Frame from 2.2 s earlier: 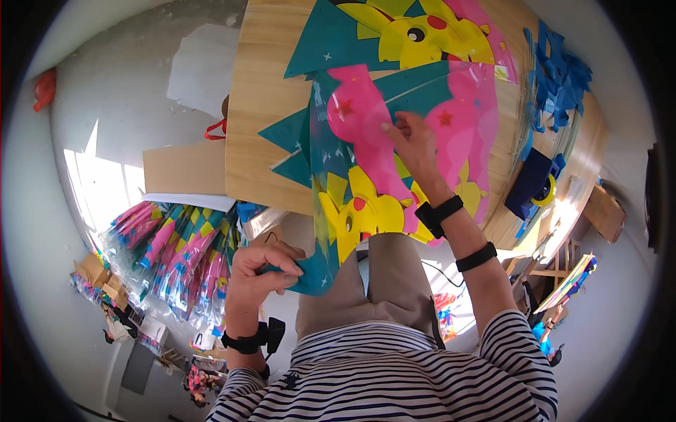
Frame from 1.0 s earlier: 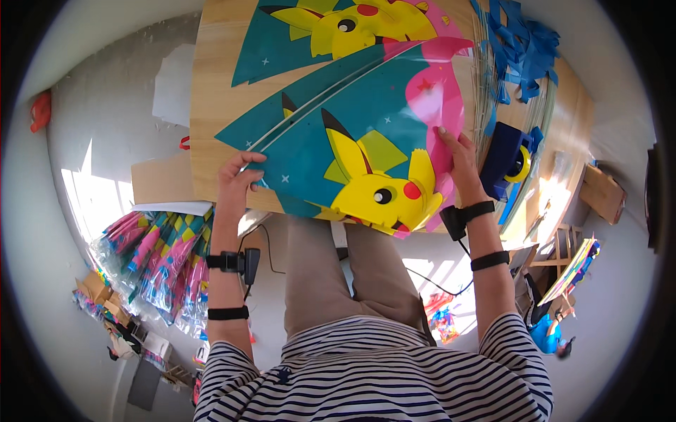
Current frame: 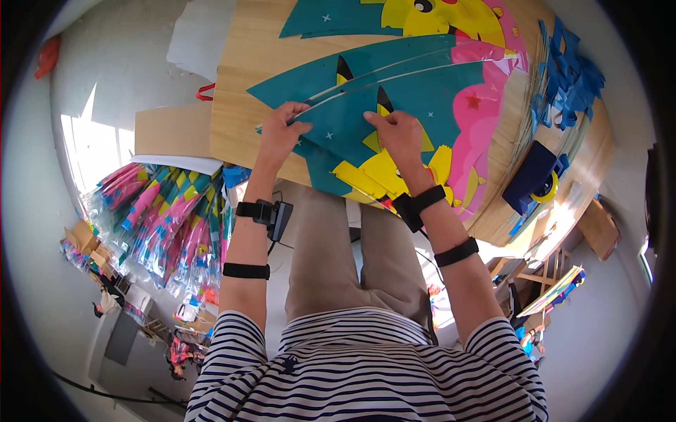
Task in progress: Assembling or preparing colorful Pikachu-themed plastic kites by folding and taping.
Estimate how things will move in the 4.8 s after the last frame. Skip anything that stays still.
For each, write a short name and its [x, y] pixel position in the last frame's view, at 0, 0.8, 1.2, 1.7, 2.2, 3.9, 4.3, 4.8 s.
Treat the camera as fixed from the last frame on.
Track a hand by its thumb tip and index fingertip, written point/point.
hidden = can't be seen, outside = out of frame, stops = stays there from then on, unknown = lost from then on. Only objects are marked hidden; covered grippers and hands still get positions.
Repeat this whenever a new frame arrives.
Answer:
left hand: [309, 125]/[308, 111] [301, 119]/[309, 121] [297, 113]/[302, 119] [299, 116]/[302, 122] [303, 125]/[306, 126] [306, 131]/[301, 118] [290, 120]/[290, 115] [285, 121]/[286, 116]
right hand: [369, 117]/[383, 126] [326, 122]/[334, 126] [320, 115]/[335, 129] [322, 119]/[334, 128] [325, 116]/[331, 126] [338, 121]/[337, 123] stops

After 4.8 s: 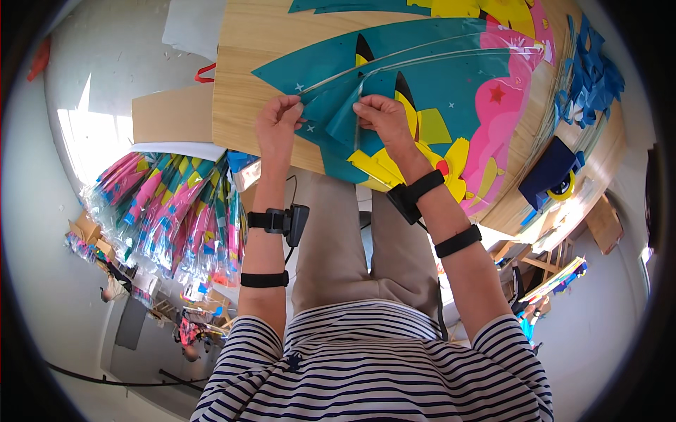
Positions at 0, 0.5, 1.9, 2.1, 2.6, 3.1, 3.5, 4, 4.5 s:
left hand: [294, 105]/[295, 99] [340, 125]/[330, 115] [318, 115]/[308, 111] [342, 125]/[329, 118] [302, 117]/[300, 108] [290, 104]/[298, 108] [292, 111]/[291, 108] [298, 108]/[291, 102] [320, 92]/[313, 91]
right hand: [354, 104]/[352, 106] [354, 104]/[353, 106] [355, 104]/[353, 105] [354, 104]/[353, 105] [355, 105]/[354, 106] [355, 104]/[354, 105] [356, 103]/[354, 104] [355, 103]/[354, 104] [362, 92]/[351, 104]

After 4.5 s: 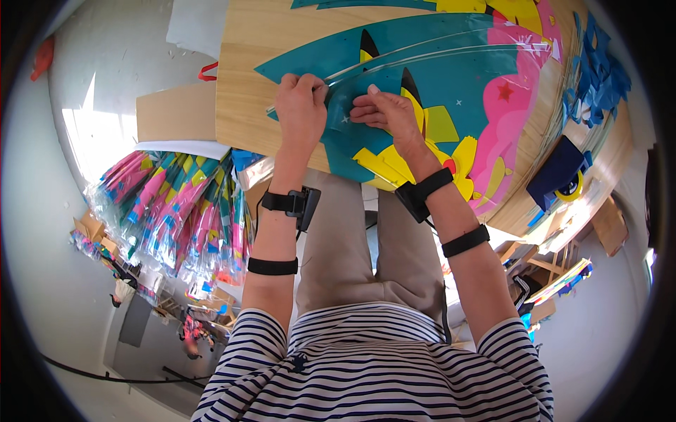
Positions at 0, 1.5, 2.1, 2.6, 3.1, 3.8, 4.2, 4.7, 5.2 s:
teal and pink Pikachu kite with red star: [425, 124] [393, 131] [390, 127] [390, 125] [391, 124] [393, 104] [388, 101] stops
left hand: [327, 88]/[320, 87] [306, 110]/[297, 104] [305, 106]/[295, 98] [301, 105]/[294, 99] [301, 107]/[298, 99] [293, 77]/[288, 73] [288, 67]/[283, 62] [290, 66]/[286, 58] [288, 66]/[284, 56]
right hand: [370, 88]/[359, 101] [380, 72]/[378, 64] [376, 71]/[372, 55] [376, 72]/[371, 56] [375, 71]/[370, 55] [402, 39]/[407, 31] [392, 29]/[393, 21] [393, 35]/[392, 23] [393, 34]/[386, 18]

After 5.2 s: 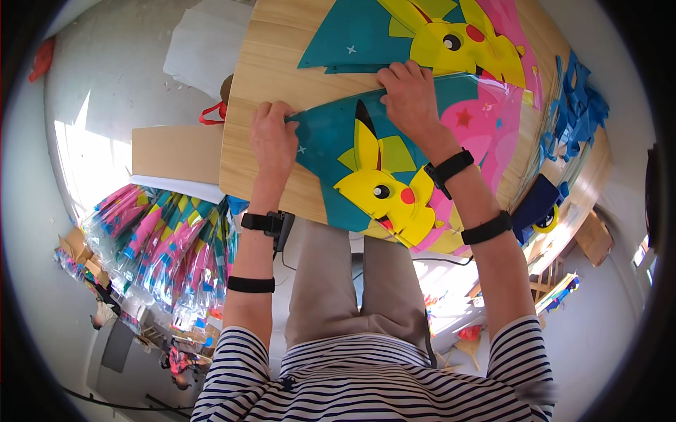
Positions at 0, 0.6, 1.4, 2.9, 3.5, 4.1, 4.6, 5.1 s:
teal and pink Pikachu kite with red star: [380, 164] [382, 165] [384, 166] [378, 151] [289, 158] stops
Pikachu kite sheet with white clouds: [448, 226] [448, 226] [448, 226] [480, 207] [530, 285] [466, 259] [382, 172] [389, 203]
left hand: [291, 124]/[288, 116] [299, 126]/[296, 118] [260, 148]/[253, 144] [302, 150]/[307, 121] [431, 243]/[426, 208] [287, 252]/[295, 222] [292, 239]/[294, 240] [310, 263]/[320, 256]
right hand: [388, 97]/[383, 83] [397, 102]/[386, 94] [460, 71]/[456, 67] [528, 235]/[533, 238] [589, 380]/[603, 358] [627, 300]/[637, 273] [488, 173]/[507, 158] [410, 280]/[420, 260]

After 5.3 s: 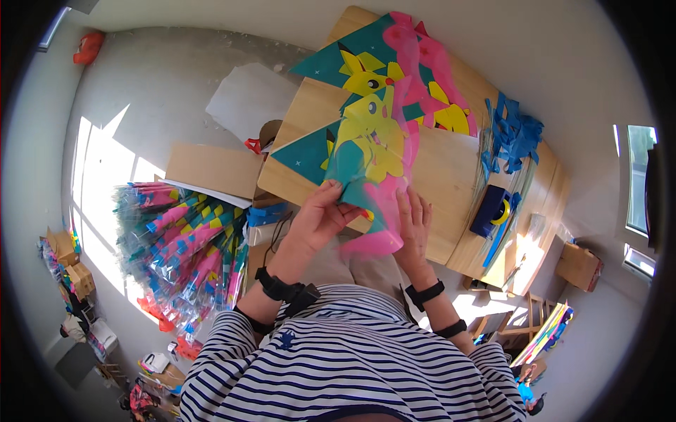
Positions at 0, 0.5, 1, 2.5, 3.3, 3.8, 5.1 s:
Pikachu kite sheet with white clouds: [373, 164] [471, 226] hidden hidden hidden hidden outside
left hand: [337, 185]/[344, 181] [325, 177]/[297, 160] [283, 149]/[275, 124] unknown
right hand: [390, 221]/[398, 193] [509, 186]/[503, 170] unknown

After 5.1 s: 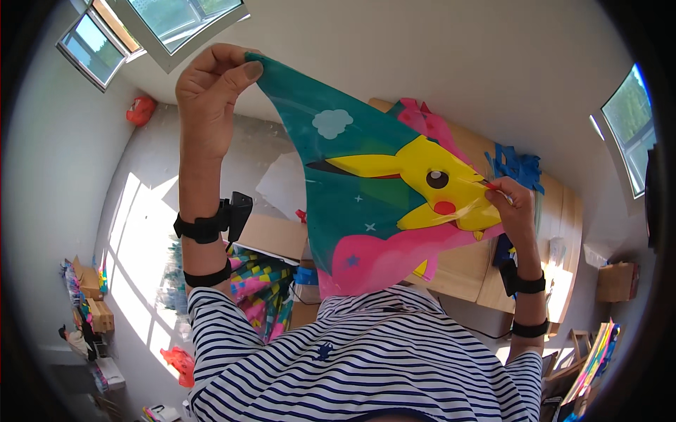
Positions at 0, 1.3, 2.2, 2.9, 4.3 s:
Pikachu kite sheet with white clouds: [380, 190] [373, 154] [408, 163] [389, 164] [392, 188]
left hand: [246, 65]/[247, 54] [352, 86]/[359, 77] [319, 85]/[332, 75] [333, 103]/[337, 91] [329, 115]/[334, 97]
right hand: [490, 192]/[491, 188] [464, 165]/[463, 134] [420, 116]/[416, 125] [410, 136]/[416, 137] [406, 149]/[409, 149]

